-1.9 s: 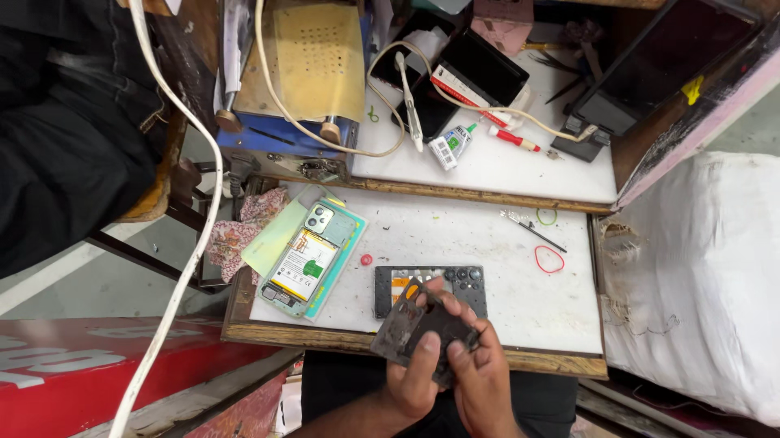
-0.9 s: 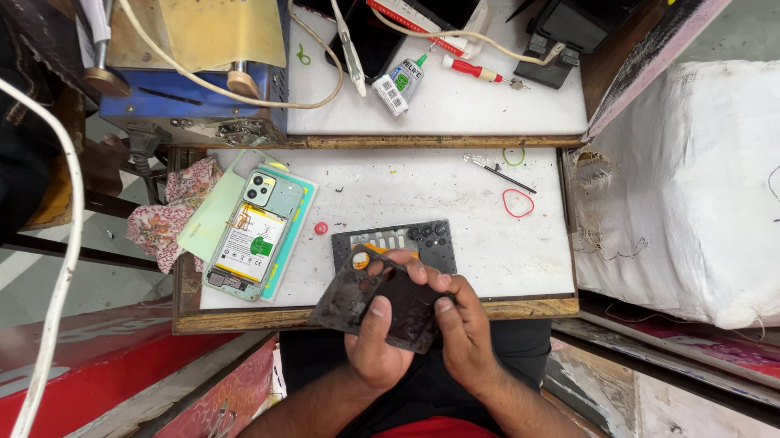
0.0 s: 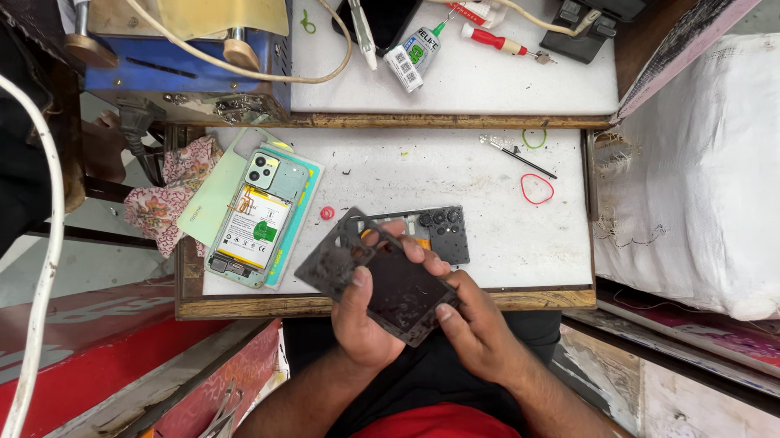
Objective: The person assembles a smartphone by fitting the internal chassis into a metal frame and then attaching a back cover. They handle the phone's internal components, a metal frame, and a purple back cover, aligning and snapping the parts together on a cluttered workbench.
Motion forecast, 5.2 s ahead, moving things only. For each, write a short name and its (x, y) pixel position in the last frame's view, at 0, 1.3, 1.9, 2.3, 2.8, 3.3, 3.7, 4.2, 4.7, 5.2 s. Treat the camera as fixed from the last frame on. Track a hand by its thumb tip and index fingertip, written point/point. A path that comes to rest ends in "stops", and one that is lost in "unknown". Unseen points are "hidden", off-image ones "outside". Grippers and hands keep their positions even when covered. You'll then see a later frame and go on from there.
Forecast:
purple phone back cover with dark inner side: (375, 277) (424, 280) (445, 282) (435, 271) (435, 269) (483, 248) (495, 270) stops
left hand: (365, 276)/(401, 231) (416, 261)/(463, 250) (446, 277)/(487, 258) (432, 256)/(478, 244) (433, 253)/(477, 238) (450, 279)/(447, 278) (470, 300)/(466, 276) (472, 288)/(480, 267) (472, 266)/(449, 285) (481, 267)/(460, 278)
right hand: (450, 305)/(440, 294) (467, 322)/(446, 299) (440, 316)/(448, 277) (447, 322)/(447, 276) (451, 329)/(445, 275) (481, 283)/(475, 263) (515, 264)/(497, 265) (516, 273)/(504, 276) (502, 290)/(494, 284) (502, 280)/(493, 281)

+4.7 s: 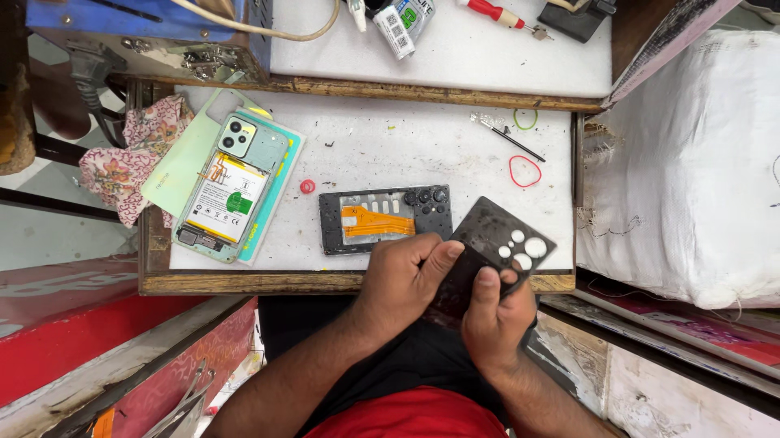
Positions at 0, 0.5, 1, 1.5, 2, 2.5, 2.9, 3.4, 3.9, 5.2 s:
purple phone back cover with dark inner side: (485, 262) (482, 259) (478, 260) (502, 248) (510, 252) (534, 249) (522, 251) (461, 272) (453, 265) (438, 242)
left hand: (458, 249)/(433, 267) (467, 250)/(445, 261) (468, 252)/(460, 253) (457, 301)/(451, 266) (472, 296)/(468, 268) (489, 318)/(477, 267) (462, 267)/(454, 249) (446, 262)/(437, 245) (449, 257)/(423, 229) (441, 234)/(419, 216)
right hand: (486, 273)/(478, 267) (486, 263)/(477, 264) (486, 263)/(472, 256) (523, 251)/(504, 254) (533, 249)/(515, 260) (558, 248)/(542, 237) (583, 252)/(483, 219) (470, 267)/(443, 245) (468, 261)/(441, 239) (456, 235)/(432, 216)

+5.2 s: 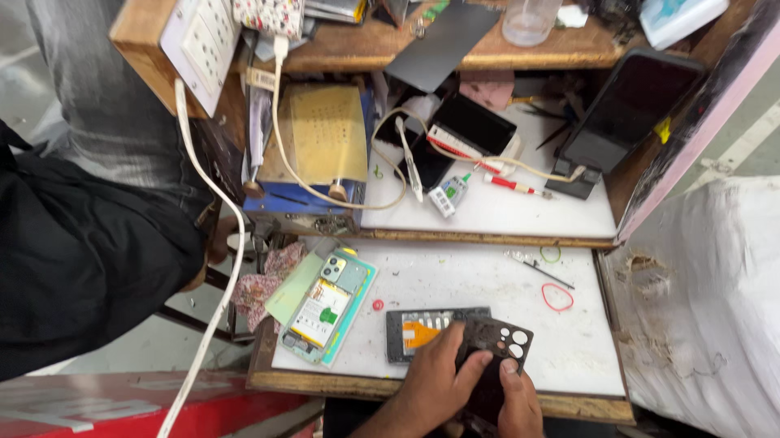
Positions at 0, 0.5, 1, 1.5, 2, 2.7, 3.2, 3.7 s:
purple phone back cover with dark inner side: (490, 367) (491, 377) (492, 378) (492, 373) (494, 382) (532, 352) (539, 351) (550, 366)
left hand: (488, 355)/(469, 339) (491, 342)/(468, 351) (488, 339)/(466, 354) (479, 338)/(466, 350) (469, 381)/(478, 339) (472, 399)/(470, 390) (499, 414)/(490, 372) (500, 421)/(499, 381)
right hand: (509, 364)/(486, 344) (506, 375)/(490, 348) (505, 376)/(490, 350) (507, 372)/(488, 347) (519, 372)/(493, 353) (595, 352)/(507, 331) (611, 366)/(536, 325) (611, 387)/(547, 344)

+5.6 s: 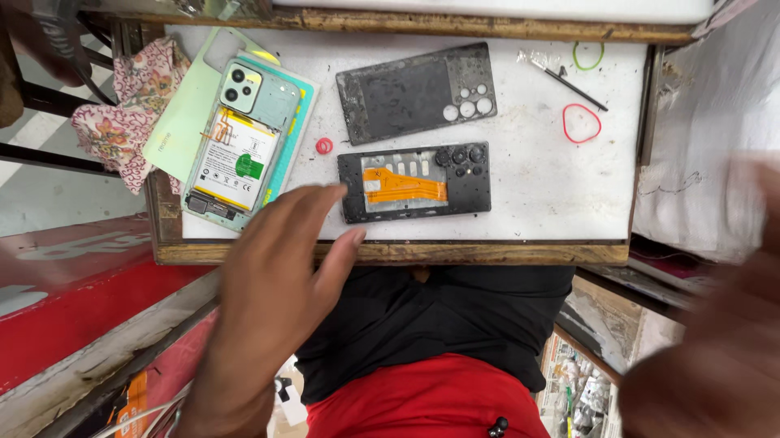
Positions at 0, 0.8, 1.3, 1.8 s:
purple phone back cover with dark inner side: (417, 94) (417, 92) (452, 106) (446, 176)
black phone chassis with orange flex cable: (414, 181) (441, 182) (441, 179) hidden
left hand: (359, 238)/(339, 190) (399, 126)/(380, 55) (394, 133)/(401, 119) (455, 228)/(456, 165)

